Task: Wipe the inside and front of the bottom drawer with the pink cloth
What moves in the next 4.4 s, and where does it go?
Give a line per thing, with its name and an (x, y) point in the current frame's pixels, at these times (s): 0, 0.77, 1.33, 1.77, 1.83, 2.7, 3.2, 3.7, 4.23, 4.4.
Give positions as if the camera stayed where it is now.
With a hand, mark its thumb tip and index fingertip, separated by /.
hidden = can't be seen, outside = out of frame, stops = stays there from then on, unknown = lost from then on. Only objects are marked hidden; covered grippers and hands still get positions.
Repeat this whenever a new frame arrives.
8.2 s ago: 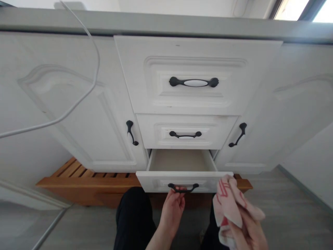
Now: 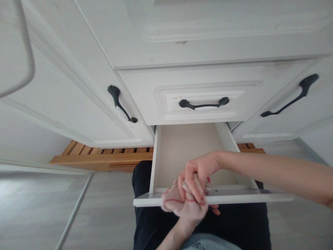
pink patterned cloth: (182, 199) (199, 177) (209, 178) (169, 229) (145, 231) (273, 189) (252, 201) (243, 141) (181, 130) (156, 128)
white drawer with black handle: hidden (199, 183) (199, 183) (197, 182) (197, 182) (193, 182) (200, 165) (194, 136) stops
right hand: (203, 198)/(203, 202) (198, 188)/(192, 188) (210, 188)/(204, 183) (176, 226)/(165, 225) (153, 241)/(142, 241) (270, 193)/(269, 183) (257, 202)/(250, 187) (241, 138)/(258, 129) (171, 139)/(170, 127) (151, 137)/(138, 129)

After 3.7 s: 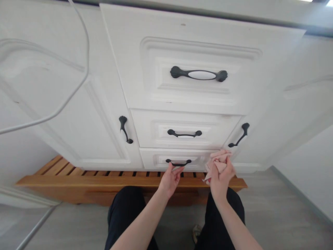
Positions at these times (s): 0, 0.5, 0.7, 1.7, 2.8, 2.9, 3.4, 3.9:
pink patterned cloth: (216, 165) (168, 153) (147, 150) (189, 168) (201, 154) (201, 153) (199, 169) (151, 168)
left hand: (172, 163)/(177, 165) (179, 223)/(179, 223) (176, 218)/(177, 217) (174, 221)/(175, 220) (172, 221)/(174, 222) (172, 222)/(175, 222) (171, 223)/(173, 223) (171, 219)/(173, 221)
right hand: (214, 163)/(227, 156) (159, 162)/(159, 150) (141, 158)/(132, 149) (190, 170)/(180, 172) unknown

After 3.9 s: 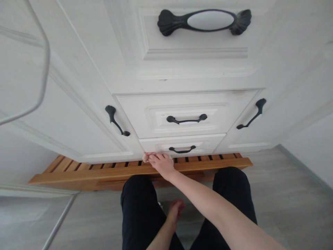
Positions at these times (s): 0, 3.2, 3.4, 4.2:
pink patterned cloth: (155, 158) (180, 212) (181, 211) (180, 214)
left hand: (181, 200)/(182, 201) (177, 197)/(177, 192) stops
right hand: (152, 164)/(148, 159) (242, 164)/(244, 167) (276, 166)/(270, 170) unknown

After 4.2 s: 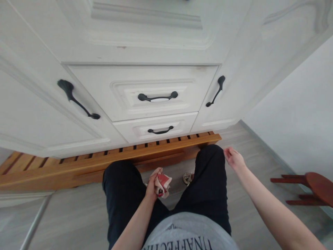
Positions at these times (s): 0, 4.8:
pink patterned cloth: (162, 185) (163, 174)

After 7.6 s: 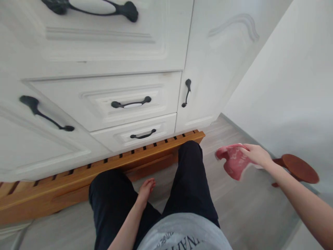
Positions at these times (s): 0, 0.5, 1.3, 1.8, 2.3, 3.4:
pink patterned cloth: hidden hidden (172, 160) (162, 164) (160, 161) (149, 157)
left hand: (153, 181)/(154, 179) (167, 153)/(172, 150) (145, 167)/(148, 157) (130, 177)/(136, 164) (120, 176)/(125, 168) (129, 165)/(131, 162)

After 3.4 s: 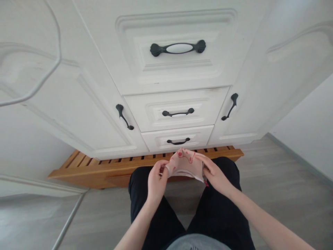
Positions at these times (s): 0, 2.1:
pink patterned cloth: (186, 165) (197, 185)
left hand: (168, 169)/(170, 166) (193, 179)/(194, 177)
right hand: (201, 171)/(193, 158) (211, 175)/(199, 181)

